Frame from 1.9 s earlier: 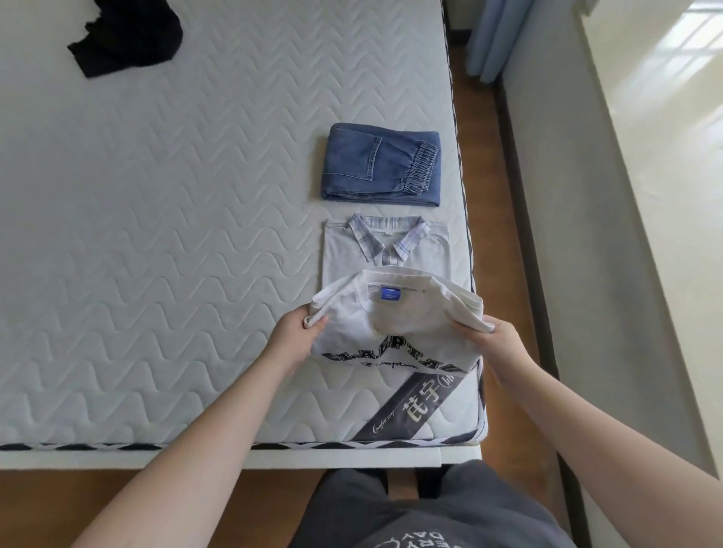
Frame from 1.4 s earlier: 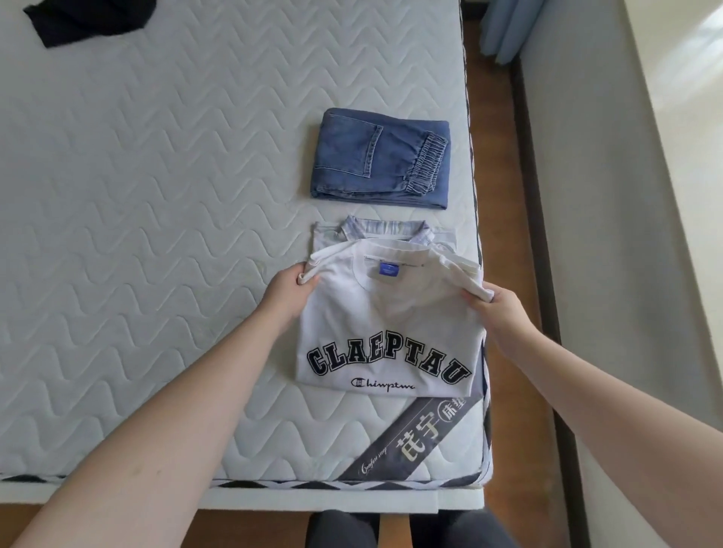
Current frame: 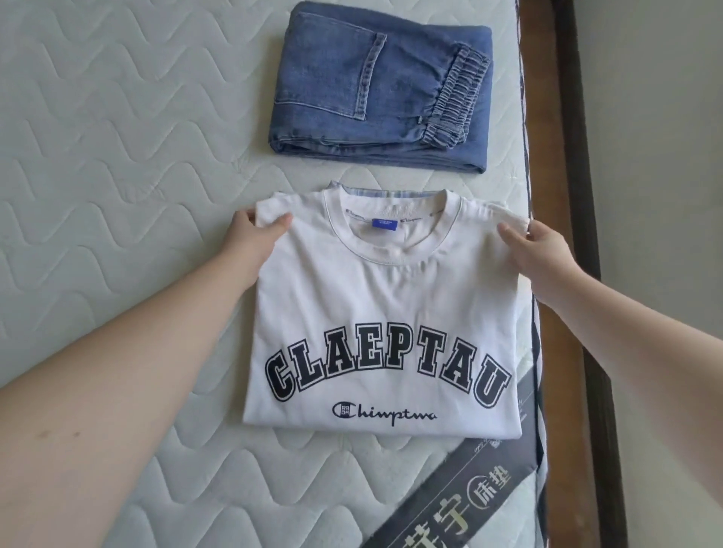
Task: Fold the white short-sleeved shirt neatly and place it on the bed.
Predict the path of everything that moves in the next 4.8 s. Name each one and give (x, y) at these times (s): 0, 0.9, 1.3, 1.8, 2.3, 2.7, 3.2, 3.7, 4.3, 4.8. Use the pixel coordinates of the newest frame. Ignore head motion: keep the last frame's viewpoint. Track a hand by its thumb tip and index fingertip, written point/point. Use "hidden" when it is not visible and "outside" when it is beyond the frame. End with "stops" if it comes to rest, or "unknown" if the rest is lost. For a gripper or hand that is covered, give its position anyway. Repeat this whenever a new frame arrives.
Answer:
white printed T-shirt: (386, 316) (389, 302) (385, 312) stops
left hand: (291, 213)/(272, 217) (261, 371)/(260, 367) (285, 404)/(269, 368) (363, 379)/(338, 336) (341, 313)/(319, 275) (350, 235)/(327, 194) (341, 225)/(320, 187) (353, 404)/(340, 363) outside unknown
right hand: (497, 221)/(500, 228) (503, 375)/(511, 379) (470, 410)/(496, 375) (415, 395)/(432, 354) (428, 297)/(451, 261) (416, 233)/(437, 199) (437, 226)/(459, 193) (389, 395)/(401, 353) outside unknown

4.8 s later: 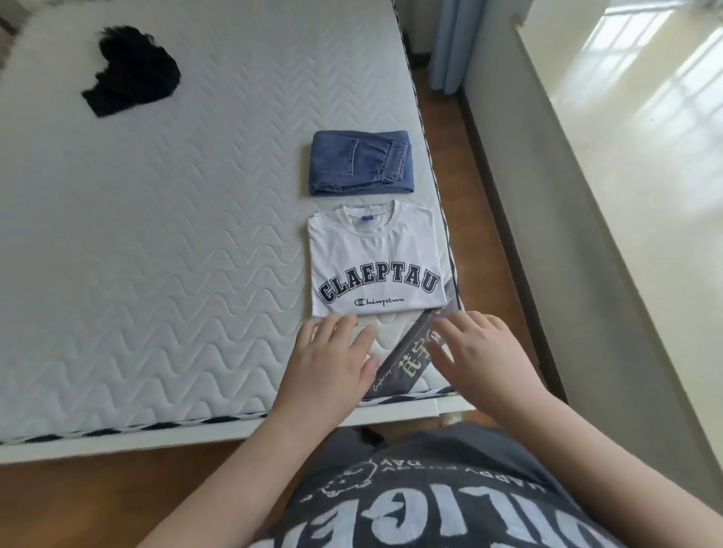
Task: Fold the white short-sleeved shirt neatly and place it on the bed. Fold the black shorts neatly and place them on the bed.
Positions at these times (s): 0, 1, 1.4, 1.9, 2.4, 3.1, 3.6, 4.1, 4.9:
left hand: (369, 357)/(364, 334) outside outside outside outside outside outside outside outside
right hand: (433, 342)/(437, 335) outside/(322, 516) outside outside outside outside outside outside outside

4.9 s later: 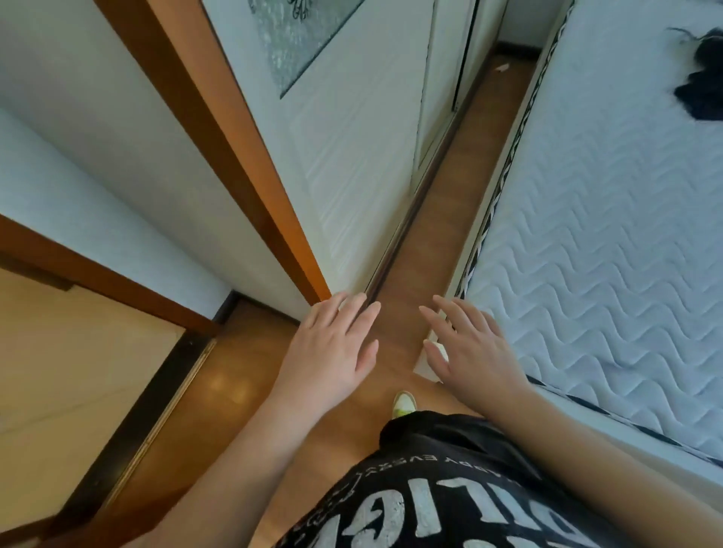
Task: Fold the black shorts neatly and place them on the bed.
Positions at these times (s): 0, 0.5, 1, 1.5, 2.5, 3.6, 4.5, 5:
left hand: (374, 342)/(370, 309) (387, 223)/(392, 202) (400, 171)/(401, 154) (455, 95)/(451, 88) (616, 5)/(630, 3) outside outside outside
right hand: (427, 343)/(427, 311) (430, 238)/(439, 219) (443, 172)/(455, 158) (496, 111)/(499, 102) (624, 23)/(644, 23) outside outside outside

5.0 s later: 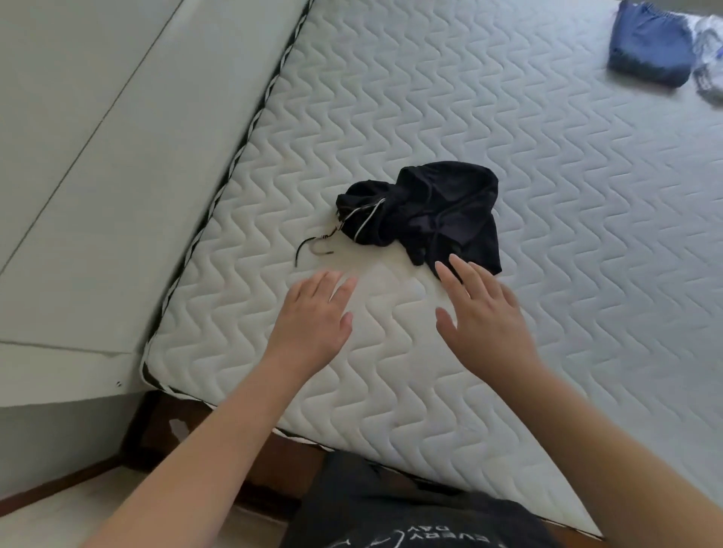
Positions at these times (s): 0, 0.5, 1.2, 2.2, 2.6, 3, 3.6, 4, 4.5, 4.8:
black drawstring shorts: (429, 215) (429, 215) (429, 219) (454, 286) (506, 351) (548, 358) (521, 278) (507, 239) (536, 204) (546, 194)
left hand: (346, 312)/(347, 277) (370, 262)/(375, 238) (368, 229)/(372, 231) (459, 310)/(470, 304) (482, 369)/(485, 325) (464, 333)/(483, 287) (484, 198)/(462, 168) (516, 78)/(477, 33) outside outside
right hand: (439, 306)/(443, 261) (419, 276)/(421, 242) (402, 263)/(402, 234) (491, 338)/(501, 344) (606, 380)/(633, 399) outside outside outside outside outside

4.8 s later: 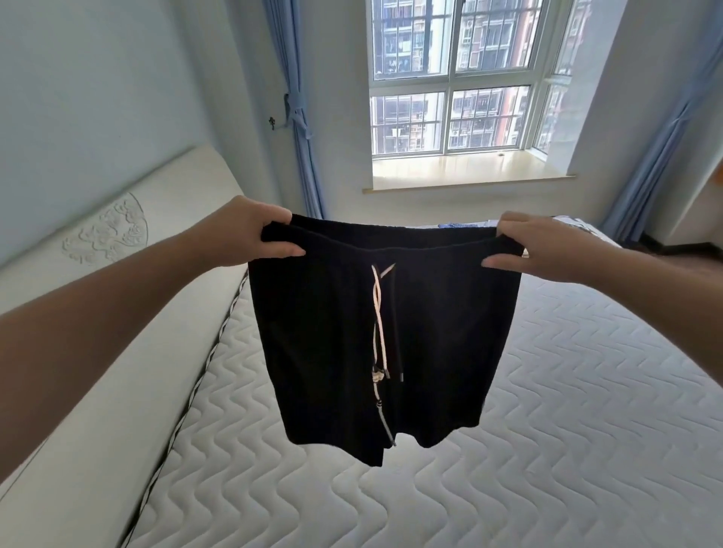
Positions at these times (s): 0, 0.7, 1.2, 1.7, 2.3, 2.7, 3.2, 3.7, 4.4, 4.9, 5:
black drawstring shorts: (382, 337) (389, 322) (397, 342) (407, 336) (381, 360) (400, 381) (396, 378) (435, 360) (457, 406) (507, 470) (509, 490)
left hand: (303, 248)/(285, 242) (302, 218)/(304, 208) (341, 244)/(350, 249) (376, 239)/(380, 242) (354, 266)/(354, 252) (340, 327)/(349, 268) (391, 321)/(386, 313) (438, 311)/(434, 303) (395, 376)/(391, 356) (418, 479)/(413, 460) (422, 504)/(417, 484)
right hand: (484, 258)/(507, 250) (485, 225)/(478, 216) (456, 254)/(441, 254) (422, 254)/(385, 254) (445, 262)/(443, 247) (395, 300)/(403, 285) (411, 339)/(413, 305) (487, 407)/(484, 415) (552, 379)/(541, 382) (619, 452)/(602, 431) (620, 464)/(602, 443)

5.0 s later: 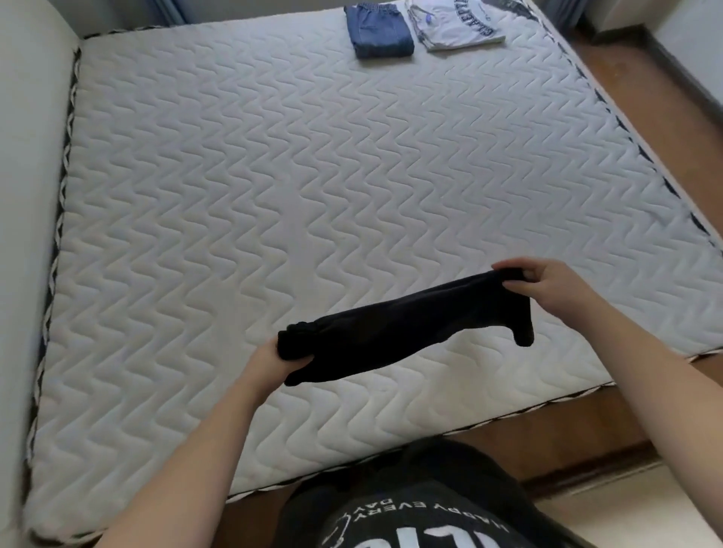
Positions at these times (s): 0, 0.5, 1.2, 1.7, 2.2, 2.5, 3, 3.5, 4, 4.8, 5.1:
black drawstring shorts: (401, 324) (339, 358) (302, 338) (317, 342) stops
left hand: (314, 355)/(309, 338) (251, 378)/(247, 375) (241, 332)/(228, 320) (344, 282)/(344, 282) (339, 276)/(336, 271) (335, 284)/(334, 276) (334, 264)/(332, 269) (341, 287)/(342, 274) (346, 278)/(339, 274) (322, 279)/(315, 271) (321, 272)/(317, 271)
right hand: (504, 287)/(491, 270) (383, 288)/(367, 284) (350, 273)/(348, 270) (385, 309)/(382, 295) (375, 296)/(376, 291) (374, 296)/(379, 295) (391, 267)/(397, 273) (373, 295)/(376, 289) (388, 277)/(389, 266) (366, 279)/(371, 260) (368, 283)/(373, 276)

